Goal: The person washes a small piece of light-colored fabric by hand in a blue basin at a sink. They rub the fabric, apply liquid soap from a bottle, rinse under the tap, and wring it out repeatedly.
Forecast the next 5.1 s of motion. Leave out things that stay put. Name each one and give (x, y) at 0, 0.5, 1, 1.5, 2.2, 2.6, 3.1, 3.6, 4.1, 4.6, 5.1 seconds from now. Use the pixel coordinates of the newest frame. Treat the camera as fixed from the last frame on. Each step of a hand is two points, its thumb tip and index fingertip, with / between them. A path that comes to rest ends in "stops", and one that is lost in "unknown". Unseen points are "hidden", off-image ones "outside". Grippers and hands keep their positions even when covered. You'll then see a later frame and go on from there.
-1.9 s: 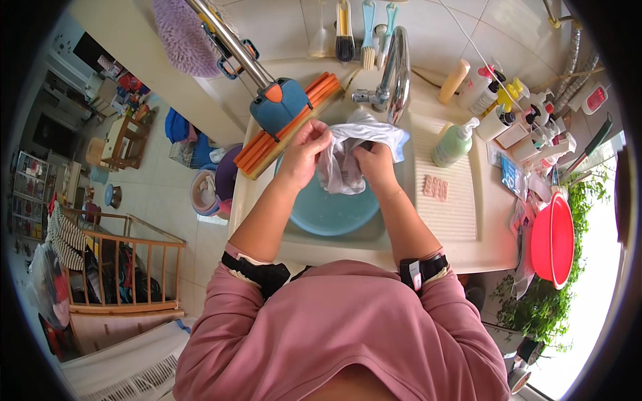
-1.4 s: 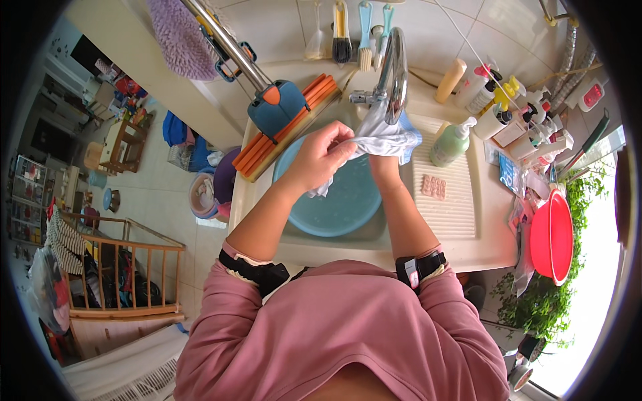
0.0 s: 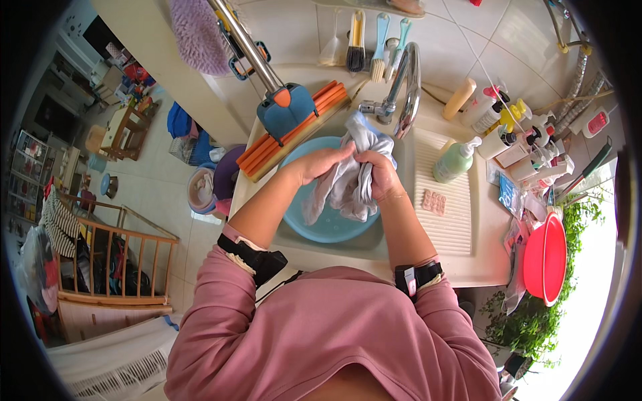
light gray garment with blue waistband: (348, 172) (352, 165) (365, 161) (432, 158) (444, 157) (441, 161) (442, 161) (441, 159) stops
left hand: (349, 140)/(356, 157) (343, 132)/(352, 120) (357, 146)/(367, 122) (450, 171)/(450, 162) (473, 148)/(465, 149) (468, 151)/(464, 153) (471, 143)/(466, 148) (473, 143)/(464, 147) (472, 140)/(464, 141) (465, 141)/(457, 146) (463, 141)/(457, 143)
right hand: (358, 155)/(349, 146) (375, 144)/(356, 144) (411, 139)/(379, 123) (452, 164)/(427, 141) (464, 160)/(455, 143) (466, 163)/(455, 144) (467, 164)/(456, 143) (466, 162)/(455, 142) (467, 162)/(454, 141) (463, 160)/(452, 141) (460, 159)/(449, 141)

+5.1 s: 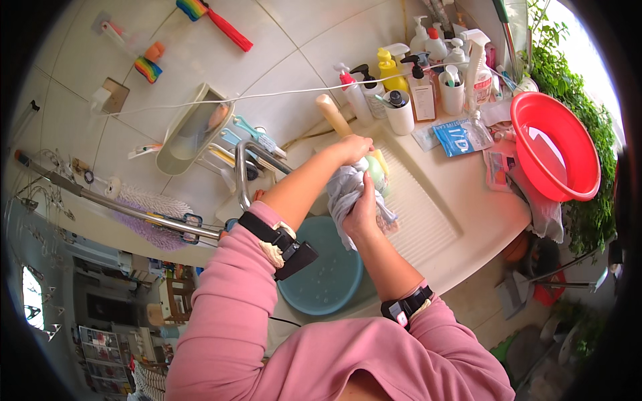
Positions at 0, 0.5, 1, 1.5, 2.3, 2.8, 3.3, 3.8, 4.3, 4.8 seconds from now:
light gray garment with blue waistband: (346, 189) (348, 192) (347, 195) (297, 207) (293, 271) (283, 270) (292, 268) (297, 254) (283, 254) (273, 255)
left hand: (369, 146)/(370, 150) (370, 151)/(369, 150) (374, 134)/(366, 140) (313, 203)/(326, 178) (275, 278)/(294, 268) (249, 277)/(263, 267) (261, 280)/(275, 269) (291, 281)/(293, 268) (296, 279)/(292, 276) (281, 279)/(290, 268)
right hand: (366, 173)/(348, 166) (367, 173)/(351, 165) (365, 176)/(345, 168) (351, 181)/(313, 191) (297, 240)/(287, 242) (302, 261)/(302, 245) (319, 214)/(301, 219) (301, 221)/(289, 226) (261, 235)/(252, 239) (265, 223)/(254, 225)

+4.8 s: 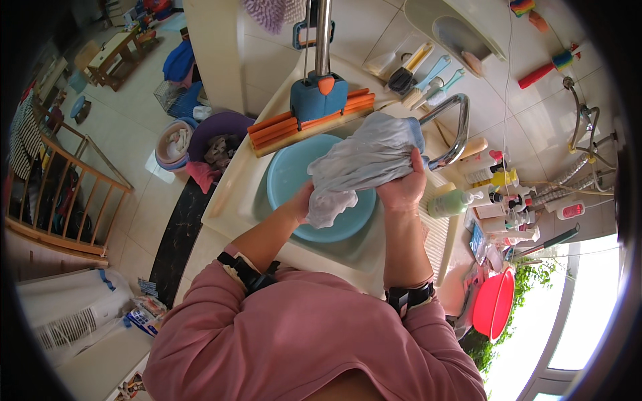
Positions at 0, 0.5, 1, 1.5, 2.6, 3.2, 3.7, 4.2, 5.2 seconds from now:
light gray garment with blue waistband: (363, 160) (355, 164) (367, 162) (369, 154) (373, 163) (375, 162) (368, 167) (382, 147) (374, 166)
left hand: (326, 177)/(347, 180) (289, 141)/(314, 136) (371, 135)/(386, 147) (383, 161)/(380, 151) (383, 191)/(383, 175) (385, 182)/(389, 175) (373, 123)/(375, 128) (395, 166)/(395, 156) (376, 136)/(372, 141)
right hand: (414, 149)/(394, 131) (418, 160)/(401, 143) (367, 165)/(360, 151) (394, 157)/(370, 144) (403, 162)/(380, 150) (410, 157)/(380, 145) (393, 161)/(378, 152) (387, 166)/(385, 160) (389, 167)/(381, 159)

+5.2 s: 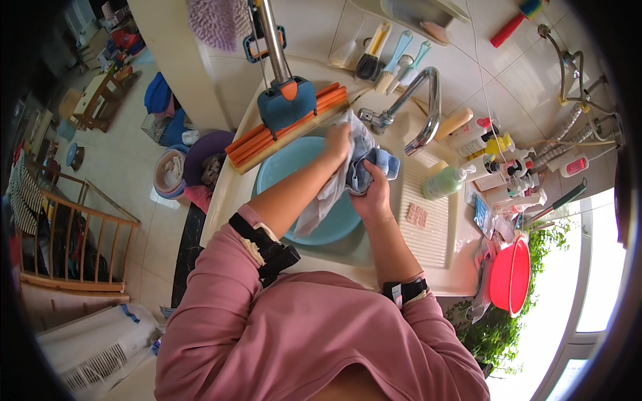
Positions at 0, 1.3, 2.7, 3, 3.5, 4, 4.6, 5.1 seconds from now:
light gray garment with blue waistband: (355, 160) (362, 176) (363, 162) (349, 171) (362, 159) (367, 160) (362, 173) (362, 166)
left hand: (353, 129)/(351, 135) (372, 140)/(370, 138) (373, 138)/(368, 138) (350, 113)/(347, 124) (317, 130)/(332, 129) (351, 143)/(369, 140) (355, 191)/(348, 143) (331, 178)/(339, 165)
right hand: (368, 159)/(359, 152) (380, 148)/(361, 142) (361, 155)/(346, 148) (358, 164)/(355, 149) (405, 162)/(382, 149) (383, 151)/(359, 139) (386, 152)/(373, 145) (406, 145)/(391, 137)

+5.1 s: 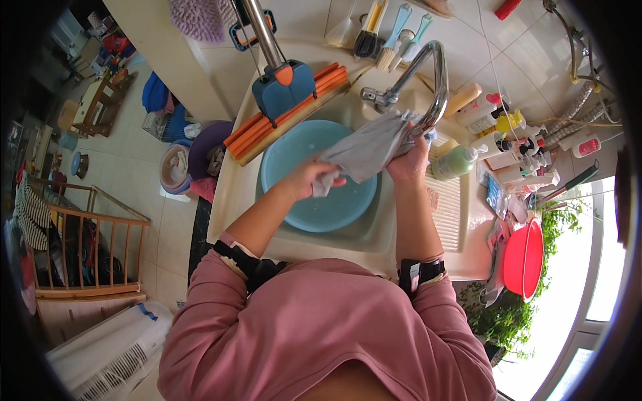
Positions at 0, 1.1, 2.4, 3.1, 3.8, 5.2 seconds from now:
light gray garment with blue waistband: (367, 148) (337, 124) (343, 155) (366, 174) (337, 172) (340, 161)
left hand: (335, 163)/(344, 149) (374, 145)/(366, 144) (313, 131)/(314, 120) (375, 183)/(363, 184) (355, 140)/(342, 149) (365, 129)/(351, 133)
right hand: (412, 125)/(397, 116) (361, 136)/(344, 130) (395, 161)/(388, 148) (359, 144)/(351, 150) (349, 136)/(336, 141) (361, 138)/(346, 144)

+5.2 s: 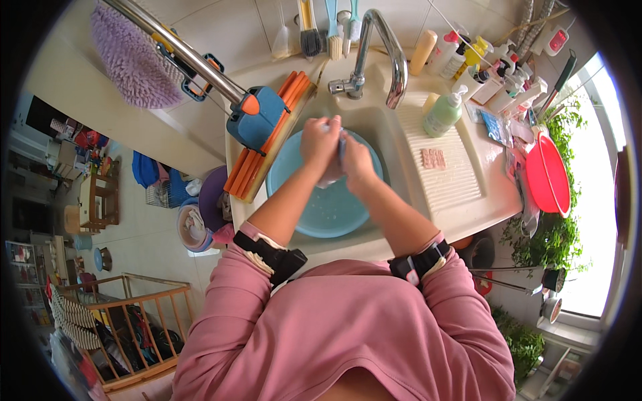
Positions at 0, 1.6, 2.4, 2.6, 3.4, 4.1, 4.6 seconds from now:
light gray garment with blue waistband: (336, 160) (327, 164) (336, 159) (339, 151) (319, 159) (344, 155) (365, 138)
left hand: (345, 121)/(334, 131) (370, 135)/(367, 140) (327, 109)/(323, 128) (332, 116)/(322, 128) (359, 125)/(354, 121) (347, 130)/(342, 122) (358, 146)/(352, 126)
right hand: (346, 131)/(335, 143) (367, 125)/(348, 129) (344, 147)/(346, 142) (365, 133)/(356, 130) (363, 126)/(349, 124) (357, 140)/(356, 133) (371, 134)/(367, 124)

